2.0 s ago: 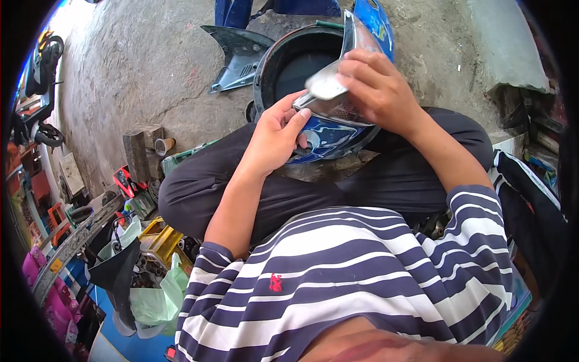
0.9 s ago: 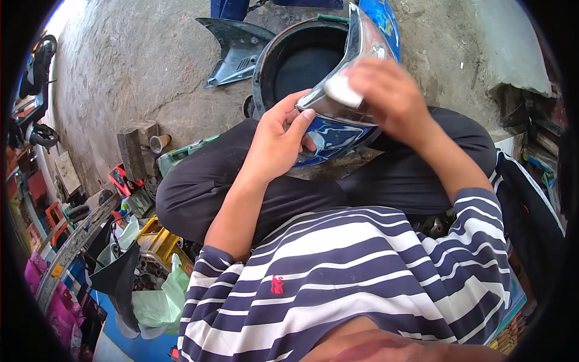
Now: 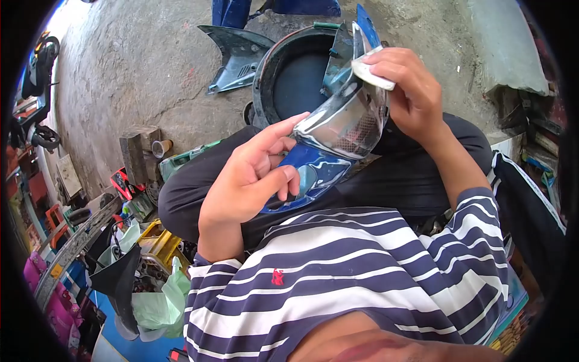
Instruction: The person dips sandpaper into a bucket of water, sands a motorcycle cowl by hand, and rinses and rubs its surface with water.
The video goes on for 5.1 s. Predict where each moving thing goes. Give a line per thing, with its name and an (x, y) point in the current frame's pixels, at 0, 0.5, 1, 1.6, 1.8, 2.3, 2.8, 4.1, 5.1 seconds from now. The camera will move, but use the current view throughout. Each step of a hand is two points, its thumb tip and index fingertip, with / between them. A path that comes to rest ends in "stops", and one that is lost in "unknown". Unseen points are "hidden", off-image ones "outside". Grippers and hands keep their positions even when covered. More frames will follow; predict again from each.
blue and silver motorcycle cowl: (339, 127) (326, 151) (325, 144) (336, 140) (327, 141) (342, 146) (342, 155) (353, 100) (321, 87)
folded piece of sandpaper: (373, 71) (352, 94) (365, 93) (388, 82) (380, 82) (397, 74) (415, 67) (355, 55) (329, 87)
left hand: (290, 170)/(301, 115) (280, 197)/(282, 119) (284, 172)/(279, 108) (278, 166)/(288, 117) (256, 161)/(262, 120) (290, 180)/(286, 136) (277, 191)/(267, 136) (320, 106)/(312, 76) (298, 106)/(293, 98)
right hand: (383, 81)/(372, 67) (373, 99)/(357, 91) (370, 92)/(361, 86) (389, 85)/(382, 76) (381, 85)/(374, 76) (397, 74)/(392, 62) (416, 70)/(412, 57) (362, 66)/(357, 59) (347, 92)/(331, 82)

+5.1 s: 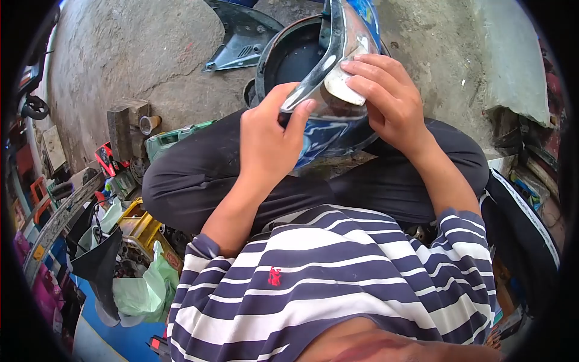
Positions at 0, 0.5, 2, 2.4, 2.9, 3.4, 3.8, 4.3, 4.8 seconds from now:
blue and silver motorcycle cowl: (337, 83) (336, 93) (316, 93) stops
folded piece of sandpaper: (346, 85) (341, 92) (298, 98) (303, 86) (313, 78) (313, 72) (304, 108) (300, 109) (312, 85)
left hand: (310, 100)/(304, 90) (305, 118)/(308, 110) (281, 121)/(264, 95) (283, 123)/(267, 96) (285, 121)/(270, 95) stops
right hand: (363, 93)/(351, 80) (361, 103)/(346, 90) (316, 100)/(301, 90) (320, 92)/(309, 80) (332, 88)/(318, 74) (331, 85)/(319, 68) (323, 110)/(309, 99) (321, 115)/(309, 106) (330, 95)/(317, 82)

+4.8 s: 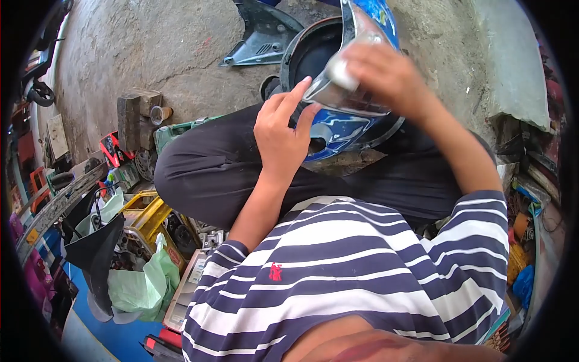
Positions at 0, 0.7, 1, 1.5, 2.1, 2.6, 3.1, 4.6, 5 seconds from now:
blue and silver motorcycle cowl: (350, 79) (353, 76) (353, 74) (353, 71) (355, 70) (360, 67) (361, 76) stops
folded piece of sandpaper: (344, 71) (337, 83) (346, 63) (332, 85) (340, 78) (338, 67) (349, 56) (377, 62) (361, 77)
left hand: (315, 104)/(305, 78) (315, 100)/(306, 77) (318, 100)/(309, 83) (311, 96)/(300, 86) (311, 96)/(308, 73) (306, 92)/(303, 75) (330, 113)/(322, 104) (350, 113)/(358, 80) (331, 124)/(350, 109)
right hand: (359, 82)/(349, 69) (355, 90)/(345, 79) (363, 75)/(353, 62) (351, 91)/(338, 78) (356, 86)/(345, 73) (351, 84)/(339, 71) (361, 72)/(351, 61) (378, 78)/(383, 69) (364, 93)/(364, 72)

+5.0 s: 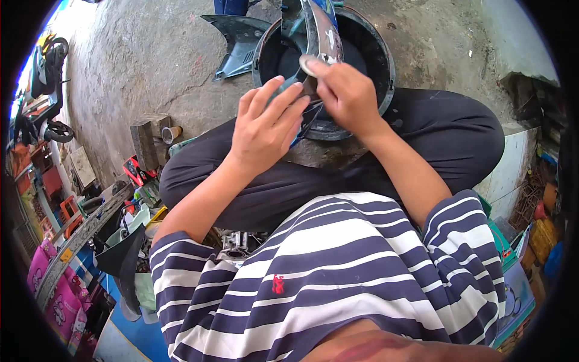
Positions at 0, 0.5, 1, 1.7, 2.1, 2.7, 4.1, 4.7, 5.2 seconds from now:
left hand: (294, 120)/(305, 101) (284, 114)/(294, 103) (284, 113)/(292, 103) (288, 112)/(296, 98) (290, 111)/(296, 94) (292, 112)/(298, 92) (291, 110)/(298, 90) (289, 110)/(294, 89) (287, 109)/(287, 83)

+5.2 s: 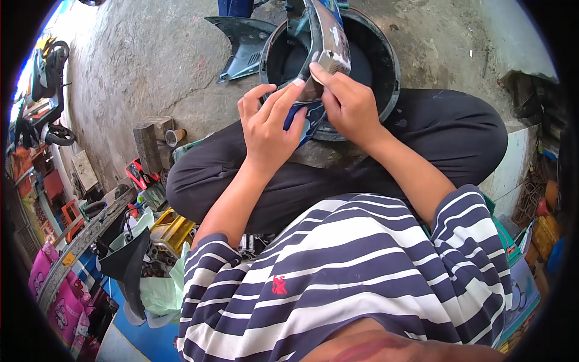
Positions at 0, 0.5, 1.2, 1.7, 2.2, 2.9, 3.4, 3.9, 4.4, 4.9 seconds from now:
folded piece of sandpaper: (325, 70) (324, 70) (326, 57) (323, 71) (319, 76) (327, 61) (320, 74) (319, 72) (332, 54) (327, 62)
left hand: (298, 110)/(299, 84) (300, 110)/(305, 90) (300, 111)/(307, 97) (300, 112)/(307, 97) (302, 112)/(308, 97) (301, 114)/(309, 98) (303, 115)/(309, 94) stops
right hand: (330, 83)/(313, 64) (327, 88)/(309, 66) (332, 69)/(317, 44) (329, 80)/(312, 59) (324, 91)/(305, 74) (333, 72)/(316, 49) (329, 83)/(309, 63) (329, 88)/(307, 70) (336, 67)/(318, 45) (331, 70)/(314, 46)

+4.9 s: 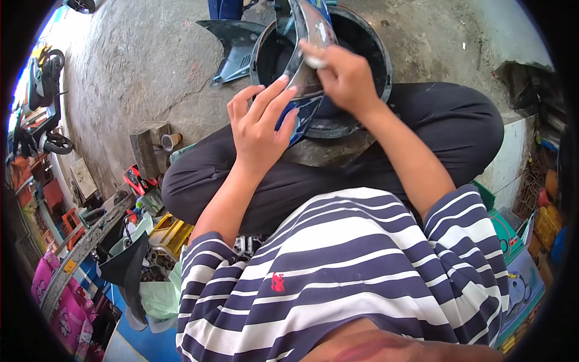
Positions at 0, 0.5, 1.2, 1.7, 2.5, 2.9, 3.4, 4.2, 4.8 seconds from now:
folded piece of sandpaper: (315, 59) (309, 67) (319, 52) (313, 63) (316, 67) (319, 56) (325, 36) (318, 44) (312, 60)
right hand: (319, 66)/(300, 43) (316, 80)/(292, 56) (326, 61)/(307, 38) (321, 69)/(300, 51) (323, 74)/(303, 56) (323, 65)/(304, 46) (334, 48)/(311, 29) (330, 59)/(308, 49) (322, 75)/(303, 66)

